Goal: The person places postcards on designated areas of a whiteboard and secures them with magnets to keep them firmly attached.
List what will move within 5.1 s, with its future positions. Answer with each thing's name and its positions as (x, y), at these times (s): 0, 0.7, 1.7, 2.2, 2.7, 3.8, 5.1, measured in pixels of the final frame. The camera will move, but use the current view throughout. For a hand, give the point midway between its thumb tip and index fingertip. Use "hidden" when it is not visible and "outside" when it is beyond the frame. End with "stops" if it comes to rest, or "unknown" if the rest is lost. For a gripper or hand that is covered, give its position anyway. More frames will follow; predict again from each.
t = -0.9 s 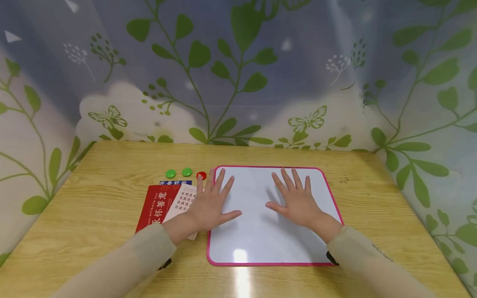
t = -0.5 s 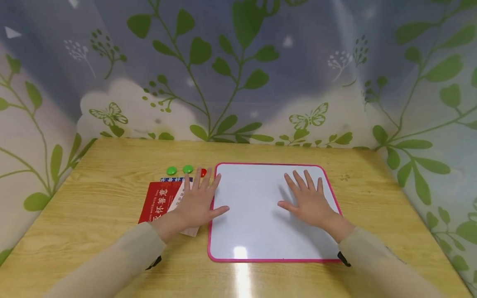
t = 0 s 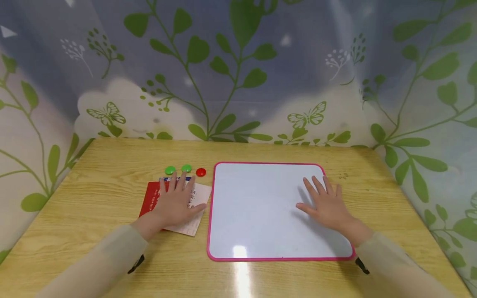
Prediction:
pale pink postcard: (191, 212) (191, 212) (191, 212) (185, 206) (186, 206) (199, 198) (234, 205)
left hand: (202, 189) (190, 190) (188, 183) (181, 181) (180, 180) (188, 172) (222, 179)
right hand: (297, 190) (315, 193) unknown

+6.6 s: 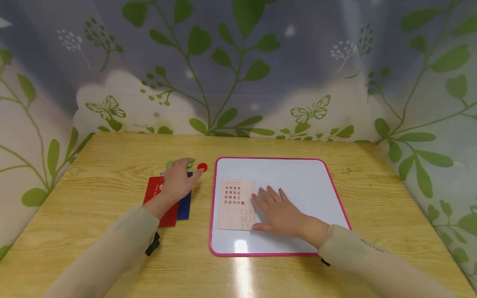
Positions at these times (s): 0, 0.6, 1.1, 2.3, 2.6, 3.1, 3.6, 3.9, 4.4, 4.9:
red round magnet: (202, 167) (202, 167) (202, 167) (202, 167) (204, 167) (207, 167) (214, 169) (217, 170) (228, 174) (230, 175)

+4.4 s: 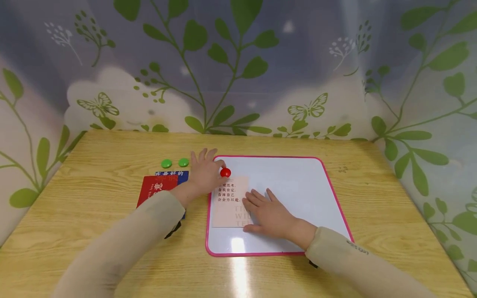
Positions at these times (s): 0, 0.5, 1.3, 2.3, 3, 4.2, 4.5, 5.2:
red postcard: (156, 190) (156, 190) (156, 190) (156, 190) (156, 190) (156, 190) (156, 190) (149, 204)

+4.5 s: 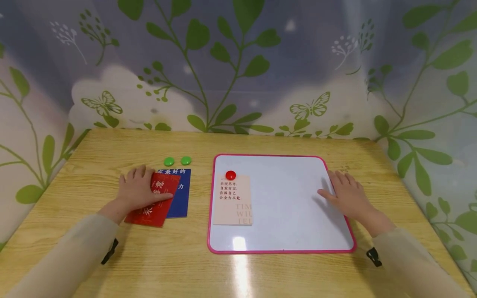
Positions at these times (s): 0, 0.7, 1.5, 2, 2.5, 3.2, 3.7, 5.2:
red postcard: (154, 203) (152, 200) (157, 199) (159, 193) (184, 190) (228, 184) (254, 190) (271, 197)
left hand: (166, 181) (158, 176) (154, 171) (154, 166) (175, 162) (215, 157) (241, 162) (250, 161)
right hand: (319, 180) (320, 182) (322, 190) stops

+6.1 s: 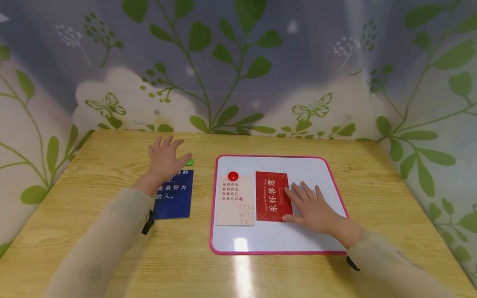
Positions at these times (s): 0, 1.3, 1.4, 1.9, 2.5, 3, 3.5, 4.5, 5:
green round magnet: (171, 162) (171, 162) (171, 162) (172, 162) (172, 163) (178, 161) (196, 159) (238, 164) (260, 170)
left hand: (190, 148) (176, 158) (176, 158) (177, 161) (175, 162) (182, 161) (200, 159) (239, 164) (261, 170)

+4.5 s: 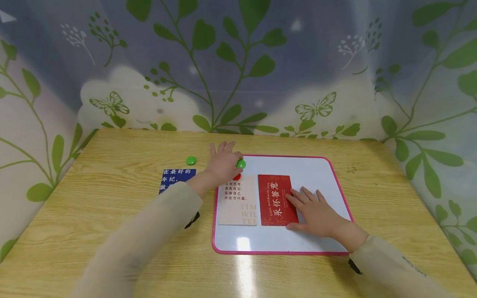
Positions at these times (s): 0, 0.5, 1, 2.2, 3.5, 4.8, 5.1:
blue postcard: (174, 180) (174, 180) (174, 180) (174, 180) (174, 180) (174, 180) (173, 196)
green round magnet: (241, 164) (262, 169) (273, 174) (273, 178) stops
left hand: (242, 164) (263, 169) (274, 173) (272, 176) (206, 171) (181, 180) (181, 179)

